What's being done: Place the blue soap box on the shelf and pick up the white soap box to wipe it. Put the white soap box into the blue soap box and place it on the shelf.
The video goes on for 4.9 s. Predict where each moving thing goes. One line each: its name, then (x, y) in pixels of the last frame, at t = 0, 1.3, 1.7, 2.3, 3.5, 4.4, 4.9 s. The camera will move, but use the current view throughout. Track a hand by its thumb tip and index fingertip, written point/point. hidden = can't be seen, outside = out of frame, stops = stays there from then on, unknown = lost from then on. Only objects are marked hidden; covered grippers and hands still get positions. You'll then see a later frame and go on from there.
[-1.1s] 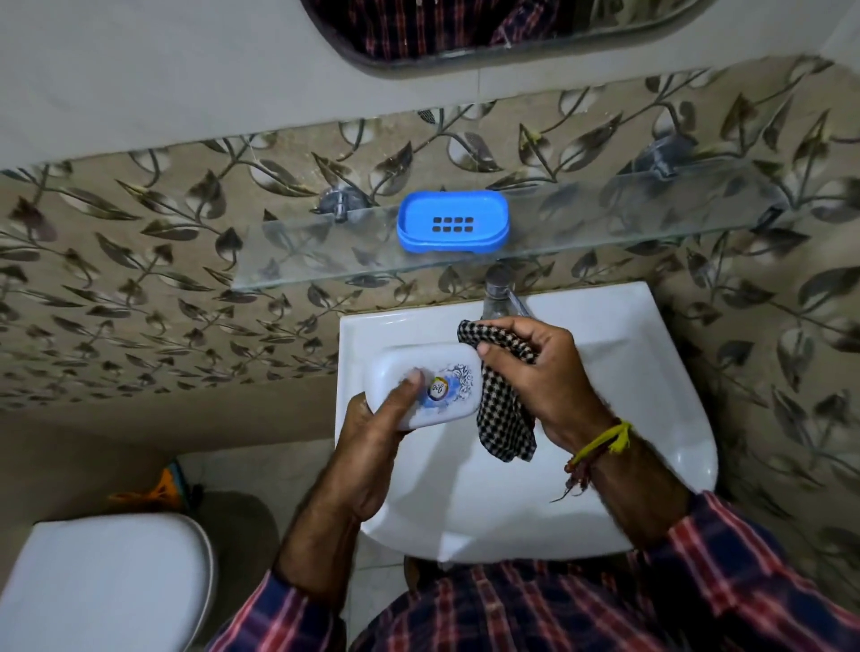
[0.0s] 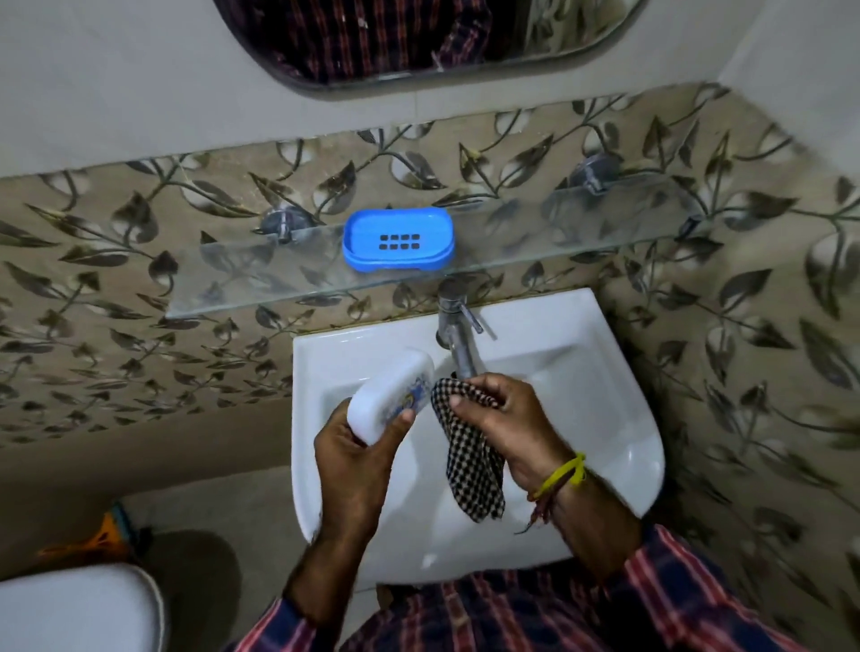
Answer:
white soap box lid with cartoon print: (391, 395) (256, 391) (291, 372) (343, 374) (336, 392) (325, 393) (386, 366)
blue slotted soap box base: (399, 239) (399, 239) (399, 239) (399, 239) (384, 271) (406, 377) (459, 349)
black and white checkered cloth: (469, 448) (330, 360) (328, 350) (324, 359) stops
left hand: (410, 413)/(386, 391) (271, 396)/(250, 387) (303, 374)/(263, 363) (310, 378)/(303, 355) (284, 372)/(338, 352) (332, 391)/(307, 326) (392, 356)/(368, 298)
right hand: (450, 401)/(455, 392) (376, 349)/(380, 347) (367, 352)/(377, 341) (422, 303)/(419, 295) (409, 276)/(419, 273) (398, 418)/(421, 376) (486, 347)/(434, 332)

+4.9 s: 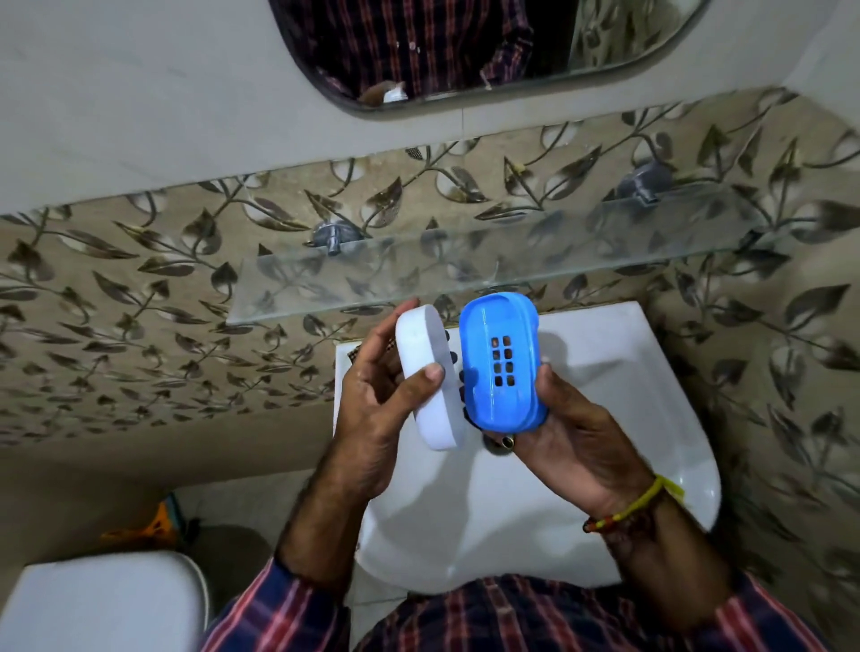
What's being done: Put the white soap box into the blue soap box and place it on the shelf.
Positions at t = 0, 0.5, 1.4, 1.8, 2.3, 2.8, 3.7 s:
white soap box lid with cartoon print: (429, 376) (461, 374) (449, 379) (452, 378) (440, 323) (486, 224) (487, 229)
blue slotted soap box base: (501, 362) (506, 367) (477, 373) (479, 377) (460, 339) (491, 255) (488, 262)
left hand: (435, 367)/(412, 309) (483, 365)/(434, 305) (473, 378)/(424, 311) (470, 381)/(431, 307) (460, 337)/(434, 272) (469, 269)/(433, 202) (466, 276)/(437, 220)
right hand: (530, 361)/(476, 344) (517, 379)/(489, 338) (466, 393)/(463, 333) (482, 363)/(453, 356) (488, 311)/(475, 285) (540, 224)/(537, 191) (531, 259)/(543, 214)

